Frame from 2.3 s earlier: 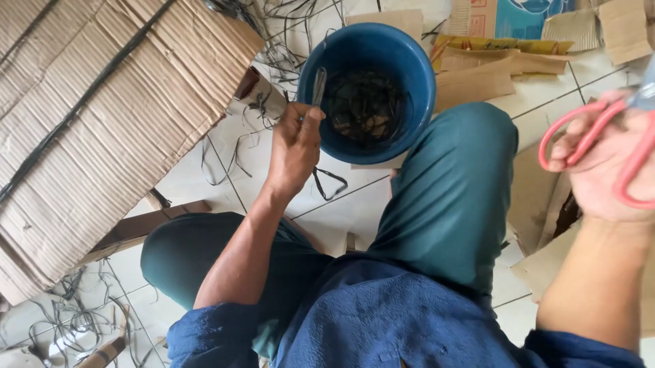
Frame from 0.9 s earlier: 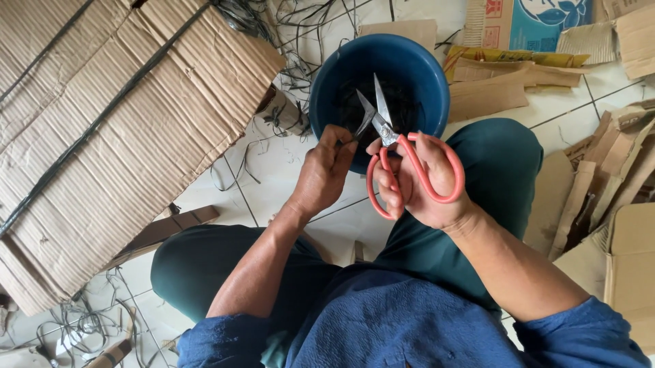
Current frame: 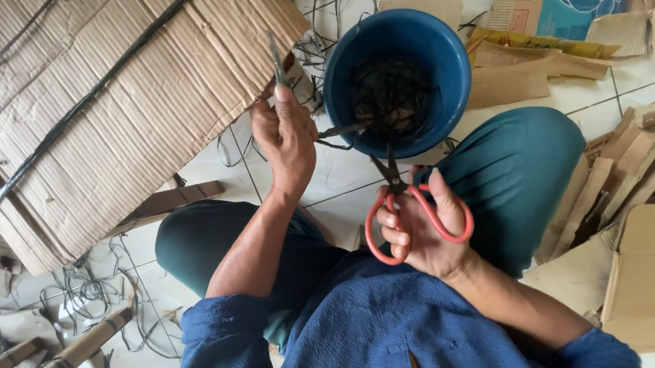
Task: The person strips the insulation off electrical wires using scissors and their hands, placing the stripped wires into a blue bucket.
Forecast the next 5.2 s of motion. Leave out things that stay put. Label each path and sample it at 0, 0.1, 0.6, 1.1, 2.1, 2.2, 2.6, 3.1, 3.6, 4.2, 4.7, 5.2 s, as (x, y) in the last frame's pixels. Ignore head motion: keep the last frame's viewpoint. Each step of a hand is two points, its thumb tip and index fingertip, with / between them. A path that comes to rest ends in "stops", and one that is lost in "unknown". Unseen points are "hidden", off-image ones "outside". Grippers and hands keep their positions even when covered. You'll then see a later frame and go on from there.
red-handled scissors: (406, 199) (404, 203) (408, 171) (420, 165) (405, 184) (409, 180) (633, 172) hidden hidden hidden hidden hidden
bundle of black wire strips: (283, 90) (283, 91) (293, 106) (302, 124) (363, 139) (367, 139) (339, 119) (337, 98) (323, 122) (327, 141) (330, 136) (330, 96)
left hand: (279, 92)/(294, 87) (279, 96)/(288, 91) (287, 117)/(297, 113) (299, 145)/(304, 138) (347, 141)/(354, 151) (346, 145)/(354, 153) (334, 120)/(332, 111) (320, 101)/(341, 115) (308, 85)/(319, 94) (277, 90)/(288, 94) (275, 87)/(283, 92) (273, 79)/(297, 86)
right hand: (435, 174)/(378, 195) (436, 177)/(375, 196) (444, 156)/(386, 164) (468, 149)/(400, 152) (442, 179)/(383, 182) (442, 178)/(388, 176) outside (589, 134)/(578, 133) (612, 97)/(602, 95) (408, 137)/(405, 142) (400, 145)/(404, 161) (431, 94)/(424, 104)

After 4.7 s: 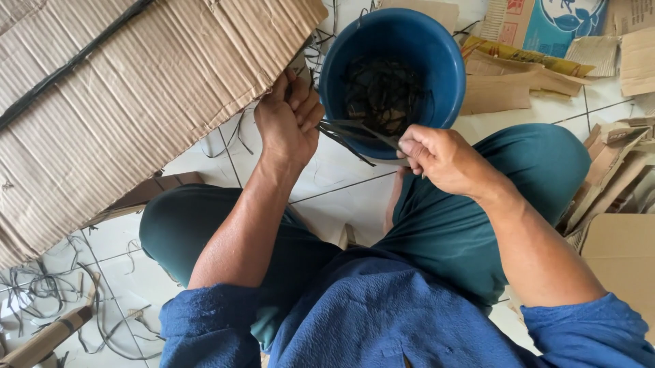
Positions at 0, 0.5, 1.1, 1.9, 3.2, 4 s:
bundle of black wire strips: (336, 128) (343, 86) (342, 85) (359, 84) (346, 78) (341, 84)
left hand: (283, 72)/(292, 78) (284, 63)/(309, 73) (293, 76)/(312, 85) (372, 88)/(386, 104) (370, 90)/(368, 97) (354, 92)/(357, 104)
right hand: (404, 143)/(406, 159) (444, 93)/(435, 103) (451, 78)/(446, 84) (384, 99)/(382, 109) (396, 65)/(399, 96) (356, 107)/(358, 113)

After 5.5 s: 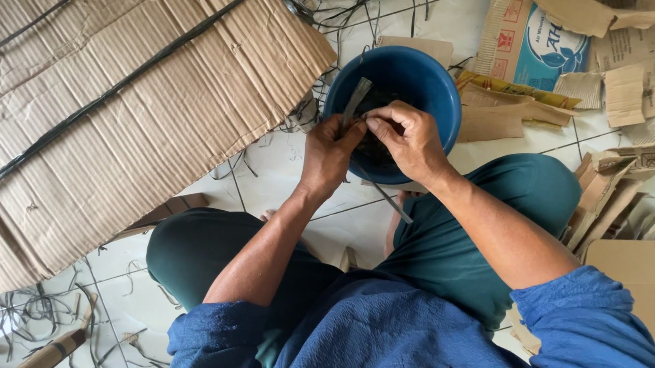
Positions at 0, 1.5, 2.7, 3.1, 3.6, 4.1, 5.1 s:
bundle of black wire strips: (350, 110) (353, 126) (355, 124) (352, 118) (357, 119) (369, 128) (370, 128)
left hand: (362, 122)/(362, 137) (375, 125)/(381, 122) (370, 133)/(379, 135) (356, 132)/(362, 143) (361, 126)/(352, 139) (370, 138)/(372, 157) (364, 126)/(370, 135)
right hand: (366, 117)/(364, 116) (396, 98)/(385, 95) (400, 94)/(406, 110) (518, 36)/(501, 61) (502, 34)/(505, 54) (374, 126)/(359, 94) (382, 114)/(381, 120)

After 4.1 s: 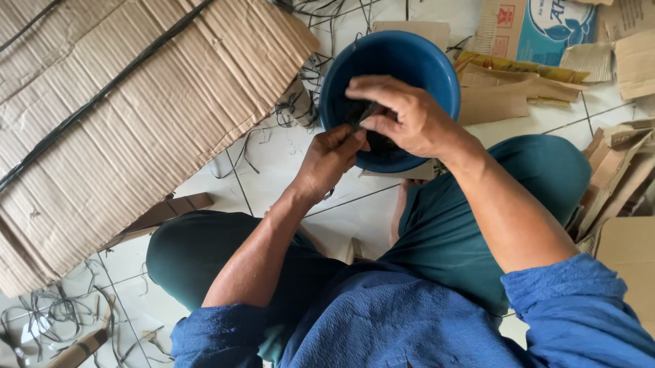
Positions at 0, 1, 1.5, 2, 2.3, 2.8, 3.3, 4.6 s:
bundle of black wire strips: (360, 123) (362, 122) (356, 118) (350, 122) (345, 121) (348, 116) (354, 120) (355, 124)
left hand: (362, 133)/(366, 152) (356, 121)/(363, 130) (350, 113)/(356, 120) (346, 116)/(348, 123) (344, 123)/(350, 134) (344, 115)/(352, 121) (354, 122)/(356, 126) (351, 125)/(356, 125)
right hand: (365, 120)/(346, 88) (373, 108)/(373, 114) (375, 94)/(379, 121) (366, 115)/(360, 122) (354, 126)/(349, 134) (350, 127)/(353, 129) (358, 118)/(360, 117) (357, 120)/(355, 115)

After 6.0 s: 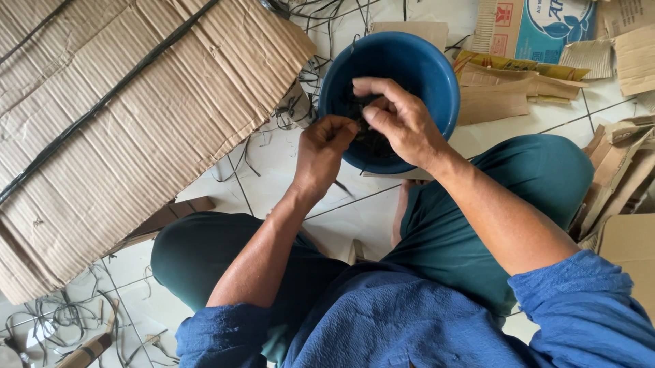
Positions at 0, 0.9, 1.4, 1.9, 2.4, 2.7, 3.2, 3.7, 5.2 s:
bundle of black wire strips: (357, 125) (359, 123) (372, 100) (409, 94) hidden hidden hidden hidden hidden
tangled black wire strips: hidden hidden hidden hidden hidden (356, 131) (356, 135) (369, 106) (412, 101)
left hand: (352, 125)/(358, 126) (352, 128)/(356, 136) (320, 124)/(326, 134) (303, 117)/(312, 121) (314, 121)/(324, 126) (319, 128)/(330, 132) (345, 128)/(350, 140) (323, 118)/(333, 108) (357, 128)/(333, 96)
right hand: (367, 109)/(356, 86) (391, 87)/(393, 94) (459, 73)/(459, 85) (471, 77)/(470, 83) (383, 153)/(360, 142) (370, 134)/(366, 143) (363, 144)/(358, 147) (416, 96)/(411, 95) (438, 98)/(438, 113)

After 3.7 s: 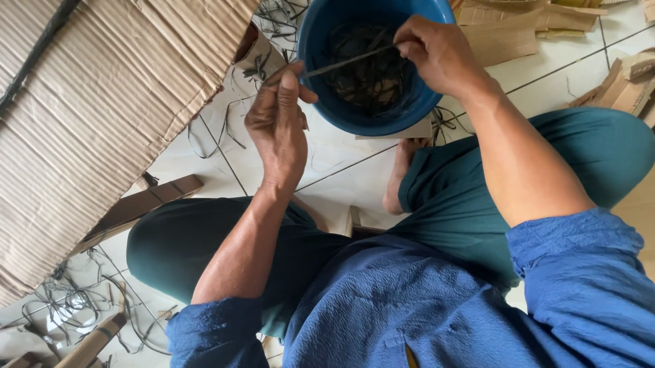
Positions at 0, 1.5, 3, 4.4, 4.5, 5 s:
tangled black wire strips: (348, 61) (398, 50) (341, 88) (448, 22) (449, 24) (415, 63)
left hand: (289, 82)/(302, 68) (336, 89)/(305, 52) (310, 61)/(341, 61) (290, 51)/(281, 93) (297, 54)/(292, 95) (256, 60)/(267, 88)
right hand: (405, 43)/(399, 43) (429, 44)/(430, 63) (345, 104)/(351, 117) outside outside (539, 26)/(523, 32)

